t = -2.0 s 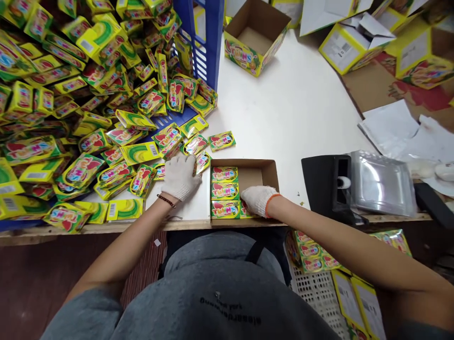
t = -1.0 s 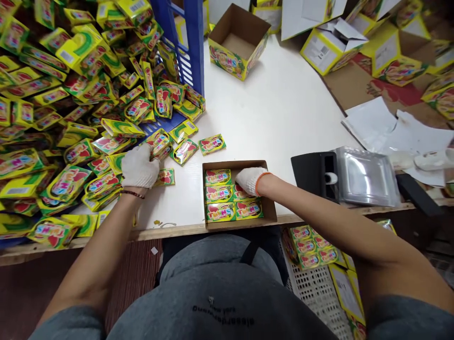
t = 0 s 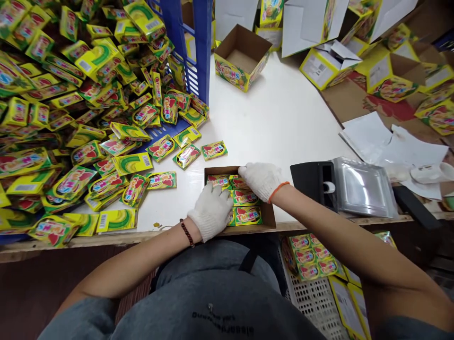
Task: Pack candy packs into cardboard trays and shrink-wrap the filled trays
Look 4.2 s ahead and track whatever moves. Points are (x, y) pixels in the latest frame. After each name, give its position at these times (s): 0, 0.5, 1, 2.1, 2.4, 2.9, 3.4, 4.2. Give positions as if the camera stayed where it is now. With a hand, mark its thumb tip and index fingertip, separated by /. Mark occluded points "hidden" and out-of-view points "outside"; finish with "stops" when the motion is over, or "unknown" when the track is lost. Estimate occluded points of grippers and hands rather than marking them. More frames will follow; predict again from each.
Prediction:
yellow-green candy pack: (214, 149) (214, 149) (213, 148) (236, 196) (239, 206) (214, 220) (207, 220) (207, 220)
yellow-green candy pack: (187, 156) (187, 156) (187, 156) (187, 156) (187, 156) (189, 158) (216, 181) (225, 174)
yellow-green candy pack: (162, 180) (162, 180) (162, 180) (162, 180) (162, 180) (162, 180) (177, 181) (204, 181)
left hand: (230, 210)/(225, 205) (228, 216)/(222, 207) (204, 150)/(208, 146) (216, 201)/(229, 187) (226, 210)/(237, 188) (190, 165)/(184, 156) (180, 187)/(180, 173) (215, 189)/(214, 162)
right hand: (251, 174)/(247, 174) (248, 176)/(244, 177) (245, 185)/(239, 184) (250, 182)/(239, 178) (244, 198)/(242, 202) (220, 214)/(221, 213) (224, 187)/(215, 179) (214, 188)/(214, 179)

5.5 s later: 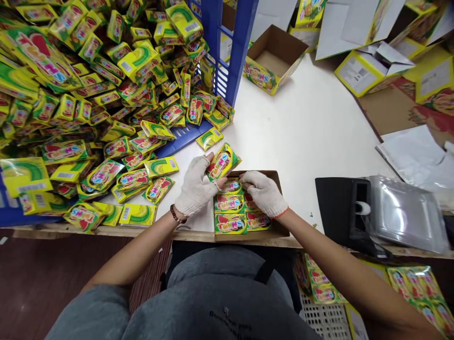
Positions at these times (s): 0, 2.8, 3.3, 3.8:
yellow-green candy pack: (159, 190) (165, 184) (198, 178) (276, 186)
left hand: (223, 177)/(214, 153) (170, 191)/(160, 184) (199, 188)/(187, 162) (245, 188)/(244, 165)
right hand: (247, 185)/(238, 186) (260, 205)/(254, 199) (260, 208)/(250, 196) (279, 181)/(267, 178)

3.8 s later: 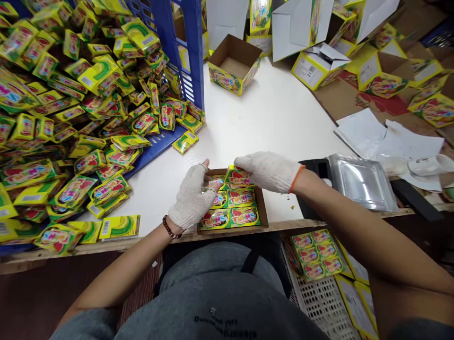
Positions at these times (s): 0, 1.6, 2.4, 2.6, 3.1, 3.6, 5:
yellow-green candy pack: (185, 142) (179, 152) (211, 225) stops
yellow-green candy pack: hidden (124, 149) (173, 179) (189, 189) (208, 202) stops
yellow-green candy pack: hidden hidden hidden (89, 199) (118, 190) (203, 176) (206, 184)
left hand: (217, 184)/(213, 163) (175, 162)/(172, 157) unknown
right hand: (246, 173)/(238, 172) (216, 170)/(201, 165) (213, 208)/(208, 206) (209, 193)/(196, 183) (216, 193)/(216, 197) (215, 177)/(216, 171) (218, 179)/(214, 183)

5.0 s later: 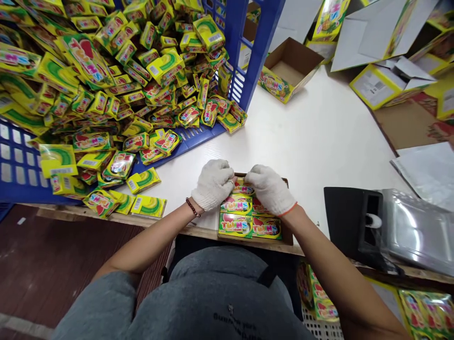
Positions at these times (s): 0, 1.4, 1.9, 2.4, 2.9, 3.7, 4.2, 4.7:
yellow-green candy pack: (143, 179) (250, 191) (270, 226) hidden hidden hidden hidden hidden
yellow-green candy pack: (148, 206) (148, 206) (154, 205) (207, 178) (287, 196) (265, 205) (273, 206) hidden
yellow-green candy pack: (167, 142) (167, 142) (167, 142) (167, 142) (167, 142) (182, 135) (277, 181) hidden
left hand: (233, 178)/(233, 179) (242, 201)/(244, 181) (147, 207)/(149, 199) (202, 183)/(203, 176) (282, 200)/(287, 195) (188, 145)/(177, 135) (254, 189)/(270, 170) (258, 204)/(257, 200)
right hand: (251, 182)/(245, 185) (255, 191)/(247, 180) (268, 221)/(261, 218) (267, 226)/(264, 226) (297, 200)/(277, 163) (267, 203)/(262, 199) (286, 178)/(279, 176) (274, 196)/(270, 194)

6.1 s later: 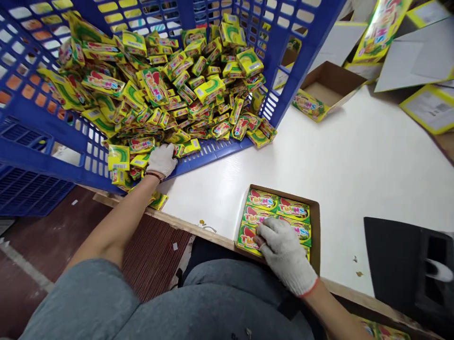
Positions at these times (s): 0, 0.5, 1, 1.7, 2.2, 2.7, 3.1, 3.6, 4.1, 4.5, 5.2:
yellow-green candy pack: (194, 179) (251, 213) (256, 219) (258, 215) (258, 215) hidden hidden hidden hidden hidden hidden
yellow-green candy pack: hidden (158, 171) (167, 168) (276, 195) (260, 193) stops
yellow-green candy pack: hidden (176, 149) (176, 149) (176, 149) (195, 145) (261, 189) (295, 200) (275, 243) (287, 251) stops
yellow-green candy pack: (190, 147) (190, 147) (190, 147) (190, 147) (190, 147) (190, 147) (190, 147) (190, 147) (197, 147) (253, 207) (278, 220)
left hand: (177, 156)/(176, 152) (245, 202)/(250, 199) (171, 174)/(165, 167) (210, 166)/(210, 157) (203, 155)/(190, 143) (261, 200)/(254, 172) (277, 217)/(281, 187) (269, 263)/(267, 252) (206, 149)/(196, 150) (273, 213)/(276, 192) (164, 196)/(165, 191)
right hand: (257, 235)/(258, 240) (263, 203)/(256, 191) (265, 214)/(264, 214) (281, 192)/(273, 187) (264, 198)/(258, 194) (264, 214)/(286, 189) (302, 208)/(293, 191) (280, 238)/(276, 238) (283, 228)/(280, 237) (268, 204)/(257, 198) (288, 217)/(285, 212)

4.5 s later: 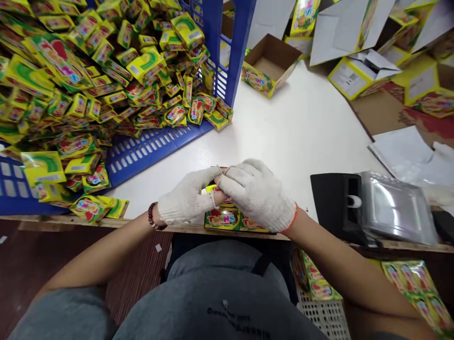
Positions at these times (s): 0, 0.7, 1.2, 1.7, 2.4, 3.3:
yellow-green candy pack: (216, 192) (247, 197) (254, 199) stops
yellow-green candy pack: (116, 207) (116, 207) (111, 214) (179, 172) (255, 166) (256, 175)
left hand: (230, 194)/(233, 172) (120, 204)/(121, 199) (121, 211)/(125, 208) (178, 162)/(176, 156) (244, 167)/(245, 158) (185, 186)/(187, 179)
right hand: (227, 186)/(217, 182) (251, 193)/(249, 189) (253, 206)/(248, 205) (239, 187)/(235, 190) (260, 167)/(264, 153) (265, 170)/(258, 171)

